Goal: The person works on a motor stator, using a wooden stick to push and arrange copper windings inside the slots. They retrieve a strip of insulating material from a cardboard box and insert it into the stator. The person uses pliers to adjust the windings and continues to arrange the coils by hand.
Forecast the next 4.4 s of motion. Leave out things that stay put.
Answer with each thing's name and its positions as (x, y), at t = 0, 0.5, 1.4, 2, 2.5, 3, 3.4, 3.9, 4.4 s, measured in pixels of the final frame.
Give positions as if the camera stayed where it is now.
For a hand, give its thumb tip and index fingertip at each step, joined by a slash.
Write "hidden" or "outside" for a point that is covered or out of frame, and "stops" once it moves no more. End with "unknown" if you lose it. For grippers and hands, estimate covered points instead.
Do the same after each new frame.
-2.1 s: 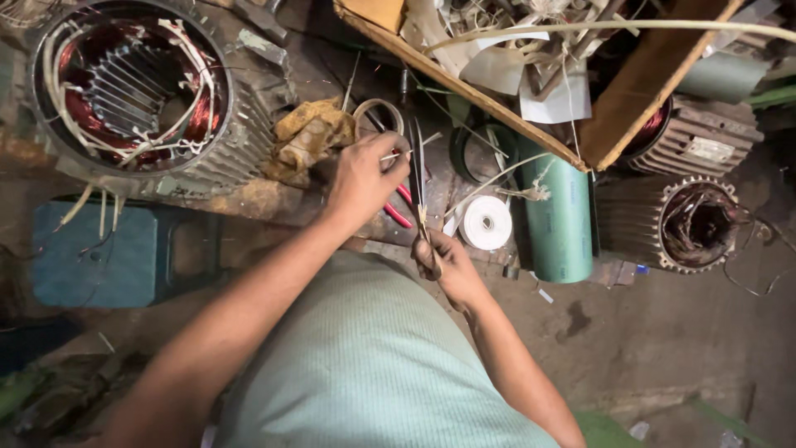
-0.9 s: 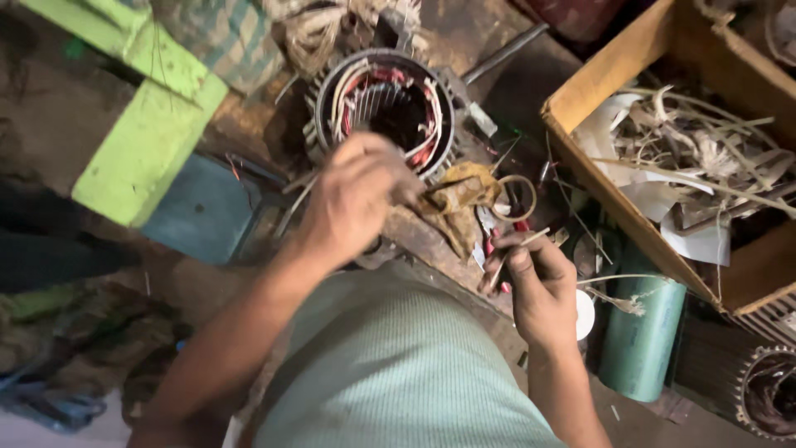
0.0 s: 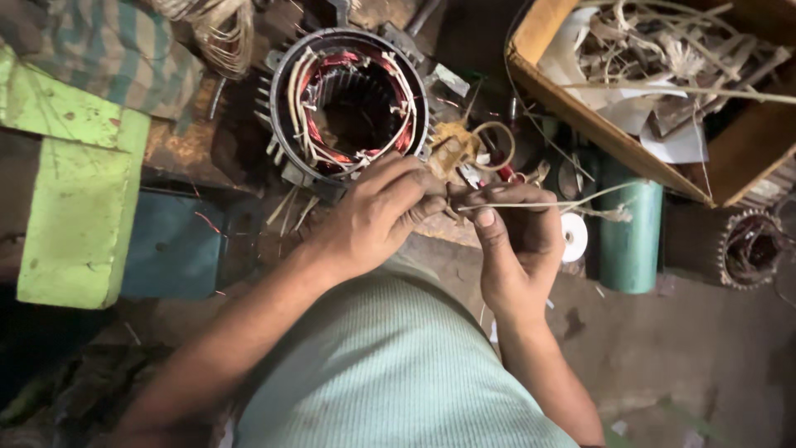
brass-handled scissors: (535, 174) (535, 174) (535, 174) (535, 174) (535, 174) (535, 174) (540, 182) (517, 228) (491, 237)
short thin cream insulating sleeve: (510, 205) (525, 213) (456, 186) (380, 183) (338, 151) stops
thin cream insulating sleeve: hidden hidden hidden hidden hidden (530, 167) (497, 160) (485, 161) (496, 181)
left hand: (444, 206)/(437, 189) (445, 208)/(439, 194) (386, 174)/(404, 158) (360, 162)/(363, 156) (374, 170)/(337, 151) (502, 215)/(489, 191) (472, 187)/(469, 155) (467, 178)/(448, 149) (474, 178)/(475, 169)
right hand: (484, 209)/(500, 197) (491, 213)/(506, 204) (423, 184)/(434, 179) (404, 200)/(413, 181) (555, 156)/(554, 143) (492, 178)/(497, 172) (510, 196)/(517, 181) (513, 274)/(509, 272) (503, 274)/(496, 272)

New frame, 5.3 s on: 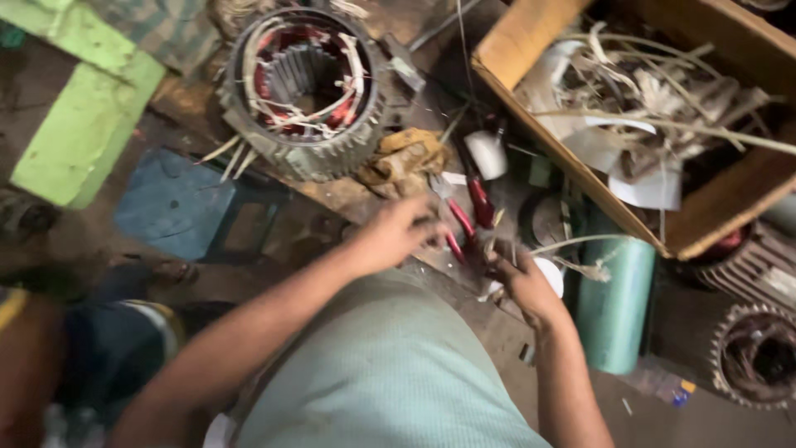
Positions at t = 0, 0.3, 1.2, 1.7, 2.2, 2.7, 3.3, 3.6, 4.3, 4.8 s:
brass-handled scissors: (489, 246) (518, 196) (518, 196) (518, 196) (518, 196) (518, 196) (526, 204) (509, 227) (518, 230) (536, 235)
thin cream insulating sleeve: (429, 220) (450, 217) (450, 70) (446, 70) (332, 51) (276, 87) hidden hidden hidden hidden
long cream sleeving tube: (672, 126) (672, 126) (672, 126) (672, 126) (672, 126) (672, 126) (671, 141) (660, 138) (635, 131) (585, 162)
left hand: (446, 220)/(445, 208) (441, 230)/(442, 221) (393, 130)/(420, 105) (390, 135)/(419, 110) (327, 88)/(327, 11) (385, 178)/(401, 156) (638, 132)/(648, 114) (656, 98)/(655, 92) (542, 140)/(527, 133) (531, 143)/(523, 122)
right hand: (491, 256)/(487, 242) (461, 235)/(455, 219) (463, 145)/(485, 135) (458, 147)/(477, 141) (361, 107)/(371, 93) (480, 201)/(525, 176) (502, 209)/(529, 206) (497, 231)/(502, 242) (501, 276)/(490, 268) (514, 267)/(506, 270)

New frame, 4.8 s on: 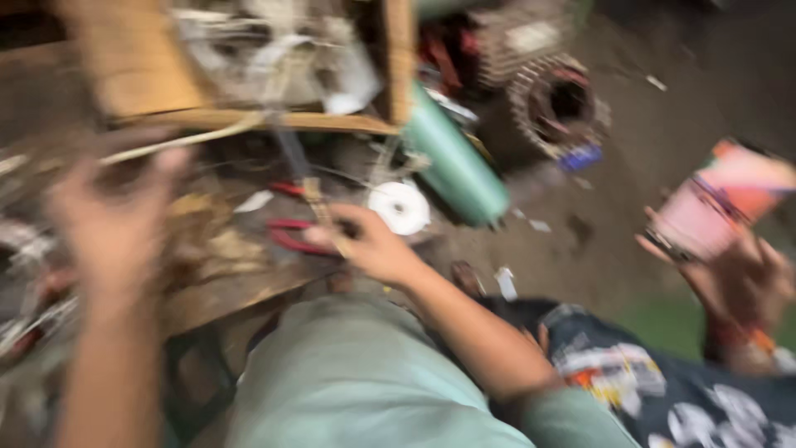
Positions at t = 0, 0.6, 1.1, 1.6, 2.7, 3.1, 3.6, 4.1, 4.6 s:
brass-handled scissors: (311, 193) (290, 206) (263, 215) stops
long cream sleeving tube: (224, 131) (257, 54) (172, 77) stops
short thick cream insulating sleeve: hidden (194, 153) (239, 285) (154, 338) outside (11, 334) (43, 328) (43, 301) (25, 341)
thin dark scraping blade: hidden hidden hidden hidden hidden hidden hidden (302, 255) (264, 279)
left hand: (181, 153)/(162, 140) (206, 160)/(205, 147) (229, 319)/(239, 302) outside (19, 361)/outside (6, 353)/outside (1, 338)/outside outside outside
right hand: (312, 239)/(322, 240) (312, 255)/(315, 262) (304, 208)/(290, 196) (121, 371)/(103, 368) outside outside (112, 318)/(115, 285) (305, 282)/(293, 253) (269, 290)/(272, 281)

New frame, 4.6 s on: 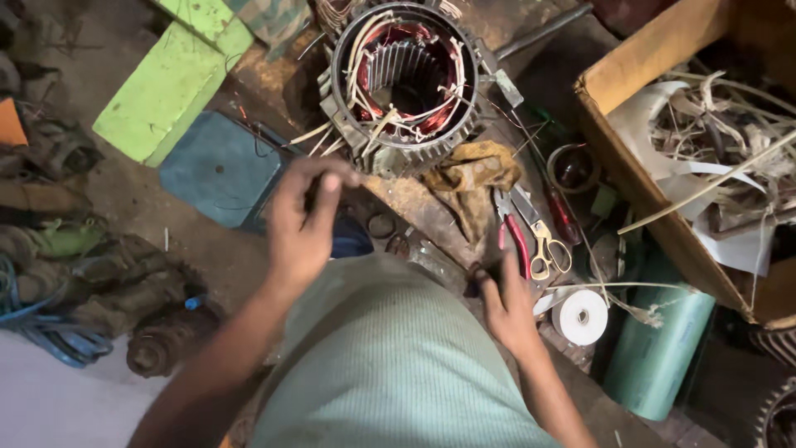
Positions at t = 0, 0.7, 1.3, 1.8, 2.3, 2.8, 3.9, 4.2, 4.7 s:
thin dark scraping blade: (483, 261) (381, 197) (354, 199) (387, 170) (353, 194) (355, 201) (371, 174) (387, 166) (357, 190)
left hand: (338, 174)/(343, 170) (332, 197)/(323, 191) (335, 201)/(333, 202) (355, 198)/(352, 189) (322, 205)/(322, 200) (329, 225)/(332, 212) (316, 222)/(319, 208) (346, 211)/(346, 199) (313, 216)/(321, 198)
right hand: (478, 272)/(482, 268) (387, 207)/(380, 183) (374, 213)/(375, 196) (398, 197)/(405, 189) (377, 212)/(377, 187) (374, 214)/(378, 202) (375, 204)/(374, 194) (379, 194)/(387, 187) (369, 211)/(371, 192)

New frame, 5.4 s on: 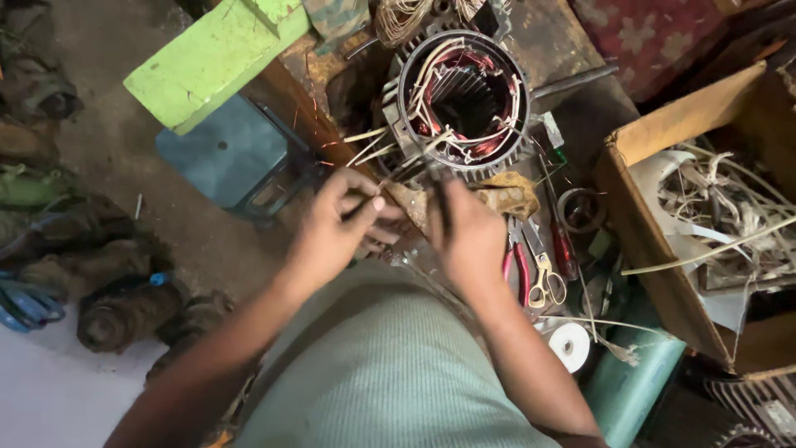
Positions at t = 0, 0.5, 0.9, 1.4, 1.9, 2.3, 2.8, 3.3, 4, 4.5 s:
thin dark scraping blade: (438, 187) (406, 185) (387, 204) (391, 197) (384, 197) (384, 195) (383, 199) (445, 174) (396, 195) (434, 191)
left hand: (376, 210)/(378, 198) (351, 218)/(359, 205) (376, 217)/(378, 210) (344, 213)/(362, 197) (362, 214)/(365, 207) (348, 212)/(359, 198) (351, 214)/(356, 207) (376, 208)/(377, 200) (350, 218)/(355, 211) (359, 214)/(372, 193)
right hand: (428, 207)/(434, 188) (405, 218)/(411, 210) (398, 222)/(402, 207) (401, 210)/(410, 196) (397, 214)/(404, 206) (403, 215)/(410, 203) (399, 213)/(404, 200) (432, 196)/(439, 184) (394, 208)/(401, 202) (426, 200)/(432, 194)

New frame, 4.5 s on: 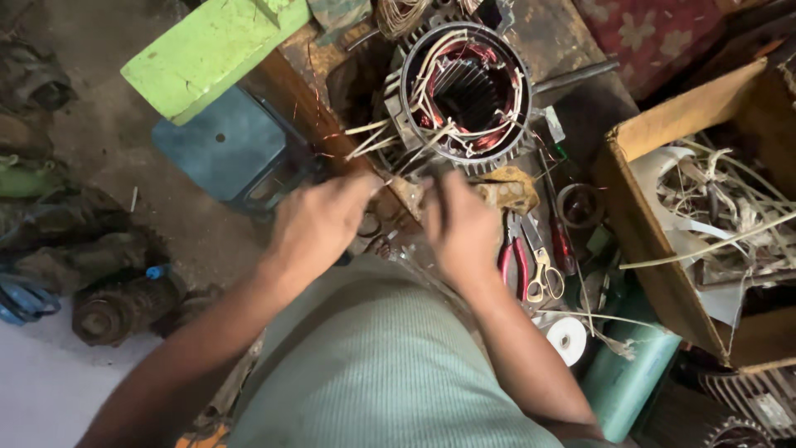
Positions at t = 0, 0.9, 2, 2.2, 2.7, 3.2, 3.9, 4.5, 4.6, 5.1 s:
motor stator with copper windings: (460, 97) (460, 97) (467, 104) (464, 100) (456, 117) (471, 112) stops
thin dark scraping blade: (435, 184) (424, 182) (548, 206) (574, 195) (556, 167) (495, 239) (418, 200) (419, 206) (438, 199) (418, 203)
left hand: (360, 207)/(373, 186) (361, 202)/(375, 187) (426, 199)/(364, 145) (446, 179)/(372, 138) (424, 179)/(384, 139) (416, 129)/(422, 68) (390, 151)/(397, 161) (385, 197)/(393, 202) (393, 195)/(401, 200) (370, 210)/(385, 206)
right hand: (427, 193)/(433, 187) (422, 192)/(428, 184) (518, 223)/(546, 206) (550, 186)/(571, 174) (540, 171)/(550, 167) (482, 222)/(492, 225) (430, 225)/(440, 221) (423, 233)/(433, 220) (436, 228)/(448, 215) (406, 227)/(419, 215)

